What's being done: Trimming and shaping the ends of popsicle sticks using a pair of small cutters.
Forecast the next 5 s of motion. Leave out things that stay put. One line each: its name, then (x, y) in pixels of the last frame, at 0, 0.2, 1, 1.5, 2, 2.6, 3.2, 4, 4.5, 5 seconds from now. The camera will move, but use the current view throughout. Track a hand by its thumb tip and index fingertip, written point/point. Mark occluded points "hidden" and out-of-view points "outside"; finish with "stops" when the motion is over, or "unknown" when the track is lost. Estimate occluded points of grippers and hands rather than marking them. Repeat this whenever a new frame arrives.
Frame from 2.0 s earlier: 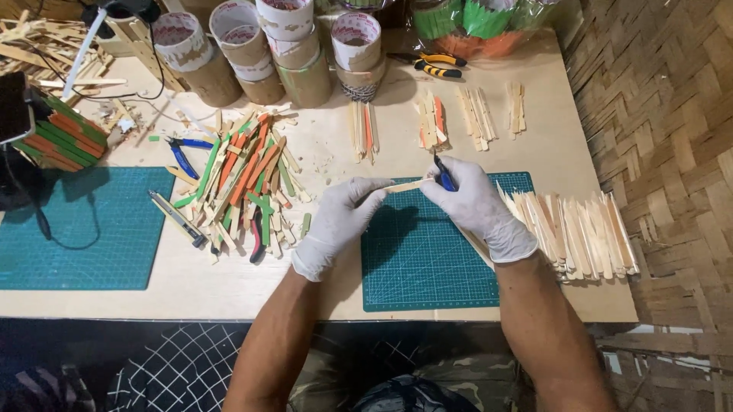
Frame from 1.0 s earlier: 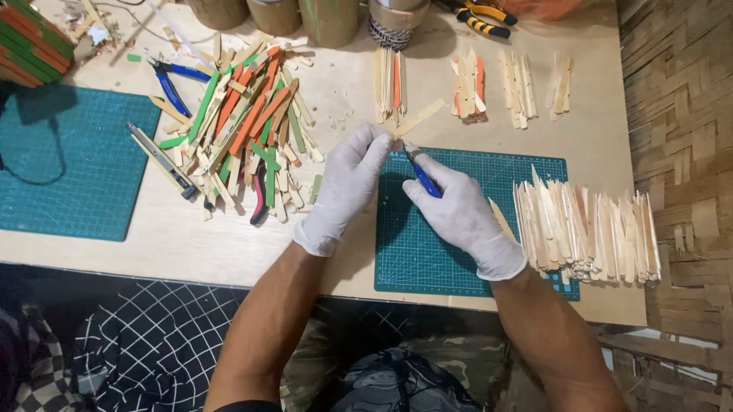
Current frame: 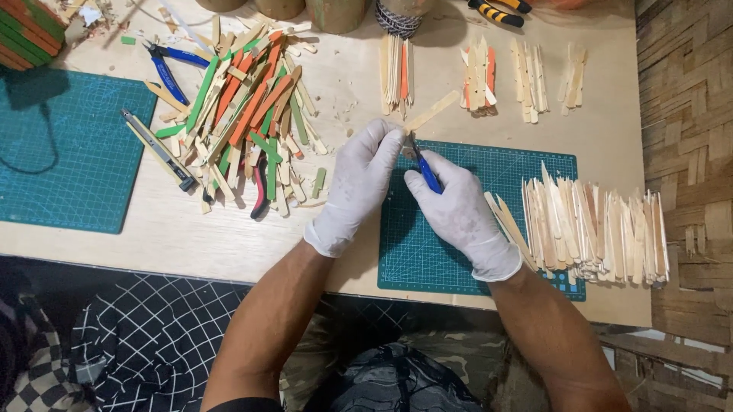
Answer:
small blue-handled cutters: (425, 167) (427, 168) (426, 170) (439, 172) (477, 176) (469, 178) (469, 176) (467, 173) (466, 174) (476, 172)
stacked pair of plain popsicle sticks: (428, 113) (432, 114) (431, 115) (432, 119) (451, 143) (450, 150) (448, 153) (446, 152) (446, 156) (437, 126)
left hand: (407, 129)/(411, 145) (405, 132)/(410, 146) (404, 135)/(413, 148) (404, 134)/(409, 141) (415, 151)/(420, 160) (415, 157)/(424, 166) (410, 160)/(423, 164) (410, 159)/(419, 168) (412, 159)/(419, 170) (405, 139)/(411, 150)
right hand: (411, 171)/(409, 158) (410, 170)/(409, 164) (409, 167)/(411, 186) (422, 182)/(421, 169) (460, 197)/(458, 178) (451, 198)/(453, 189) (449, 193)/(453, 180) (445, 190)/(460, 171) (449, 190)/(459, 182) (450, 184)/(450, 175)

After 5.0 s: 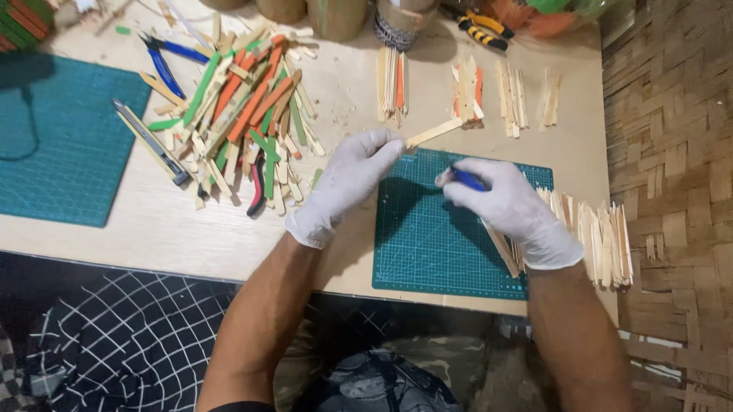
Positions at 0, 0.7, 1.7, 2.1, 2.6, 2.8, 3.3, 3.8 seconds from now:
small blue-handled cutters: (466, 179) (480, 138) (431, 154) (440, 157) (448, 144) (444, 143) (432, 146) (446, 142)
stacked pair of plain popsicle sticks: (432, 134) (414, 139) (394, 136) (391, 130) (392, 132) (394, 130) (387, 127) (396, 129)
left hand: (401, 145)/(406, 155) (409, 152)/(411, 130) (404, 141)/(398, 146) (402, 134)/(400, 139) (392, 135)/(396, 125) (404, 138)/(400, 121) (398, 134)/(395, 129) (399, 136)/(399, 133)
right hand: (442, 189)/(441, 181) (460, 124)/(459, 132) (412, 154)/(424, 144) (420, 152)/(426, 145) (422, 148)/(426, 143) (415, 152)/(421, 144) (406, 159)/(412, 151) (420, 147)/(424, 144)

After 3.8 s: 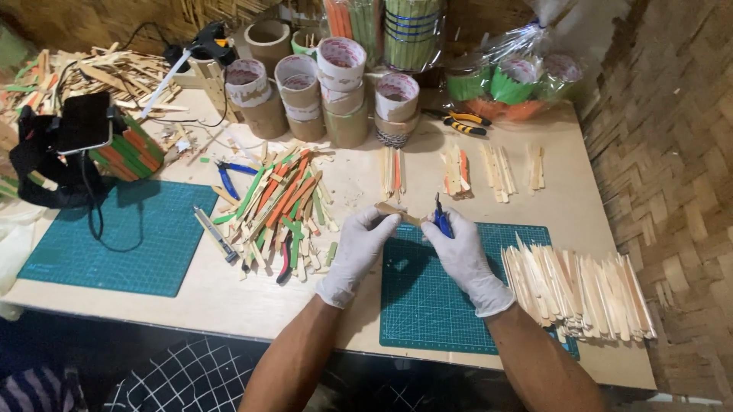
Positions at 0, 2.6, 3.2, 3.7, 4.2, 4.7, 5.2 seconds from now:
small blue-handled cutters: (442, 220) (459, 212) (436, 235) (422, 240) (417, 249) (433, 243) (446, 234)
stacked pair of plain popsicle sticks: (400, 214) (417, 227) (412, 263) (406, 258) (404, 252) (418, 247) (413, 229)
right hand: (422, 226)/(425, 223) (442, 227)/(447, 231) (431, 246)/(432, 238) (417, 249)/(419, 237) (423, 255)/(421, 240) (441, 255)/(438, 240) (435, 246)/(436, 238)

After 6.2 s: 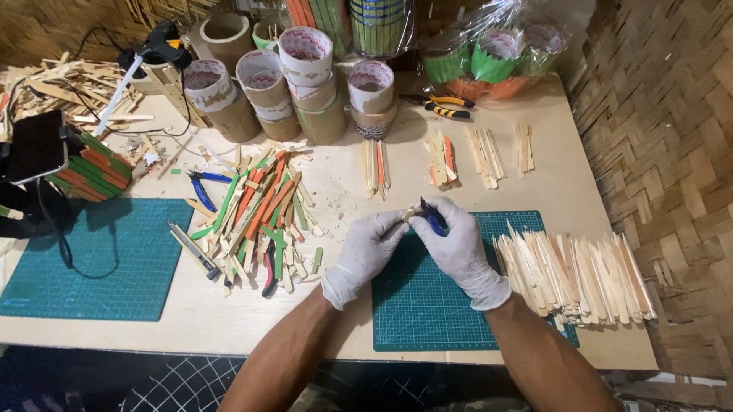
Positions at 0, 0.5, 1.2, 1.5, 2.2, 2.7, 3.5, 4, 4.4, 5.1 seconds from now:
small blue-handled cutters: (433, 217) (449, 204) (451, 203) (447, 207) (436, 219) (427, 221) (424, 221) (427, 225) (428, 219) (546, 175)
stacked pair of plain popsicle sticks: (409, 214) (423, 215) (421, 223) (420, 221) (416, 225) (385, 202) (385, 216) (381, 208) (379, 208) (521, 149)
left hand: (409, 230)/(411, 222) (417, 241)/(422, 233) (418, 242)/(422, 232) (420, 242)/(419, 231) (417, 241)/(419, 235) (404, 219)/(398, 219) (364, 196)/(381, 183) (361, 195)/(373, 184) (358, 194)/(370, 186) (373, 213)/(357, 168)
right hand: (410, 218)/(414, 209) (429, 210)/(432, 205) (429, 209)/(431, 208) (423, 213)/(429, 207) (421, 219)/(418, 213) (409, 231)/(412, 221) (405, 237)/(410, 238) (406, 232)/(411, 222) (405, 231)/(411, 229) (515, 173)/(521, 190)

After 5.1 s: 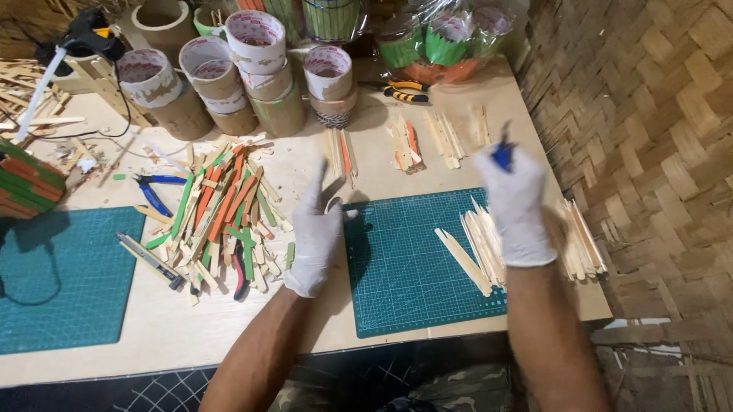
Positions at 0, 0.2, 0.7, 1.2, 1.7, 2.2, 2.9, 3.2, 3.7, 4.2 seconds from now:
small blue-handled cutters: (503, 152) (542, 135) (536, 136) (539, 146) (523, 143) (511, 130) (541, 130) (542, 123) (507, 122) (494, 124)
stacked pair of plain popsicle sticks: (479, 128) (491, 99) (497, 119) (497, 113) (485, 122) (475, 116) (507, 106) (509, 116) (475, 123) (463, 125)
left hand: (339, 203)/(319, 157) (334, 206)/(302, 147) (330, 197)/(329, 156) (339, 195)/(345, 170) (329, 192)/(331, 154) (323, 190)/(324, 154) (299, 168)/(298, 156) (301, 170)/(298, 157) (304, 172)/(299, 157) (308, 171)/(301, 156)
right hand: (475, 152)/(481, 169) (520, 137)/(524, 140) (522, 139)/(526, 139) (517, 146)/(522, 145) (502, 147)/(506, 148) (494, 137)/(496, 140) (524, 139)/(526, 140) (529, 142)/(529, 144) (499, 138)/(496, 143) (488, 139)/(487, 143)

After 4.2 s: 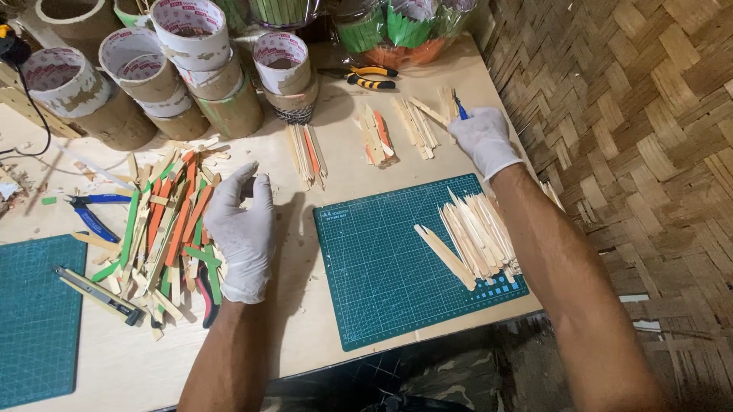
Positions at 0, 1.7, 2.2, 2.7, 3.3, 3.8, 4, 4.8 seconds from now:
small blue-handled cutters: (460, 110) (531, 364) (511, 362) (527, 363) (496, 295) (511, 292) (524, 295) (454, 183)
plain wooden popsicle stick: (444, 256) (444, 256) (444, 256) (444, 256) (444, 257) (443, 255) (425, 248) (394, 205)
right hand: (456, 125)/(455, 129) (529, 364)/(507, 346) (508, 363)/(484, 346) (514, 377)/(500, 359) (474, 300)/(490, 279) (485, 293)/(497, 278) (493, 290)/(501, 277) (423, 197)/(429, 186)

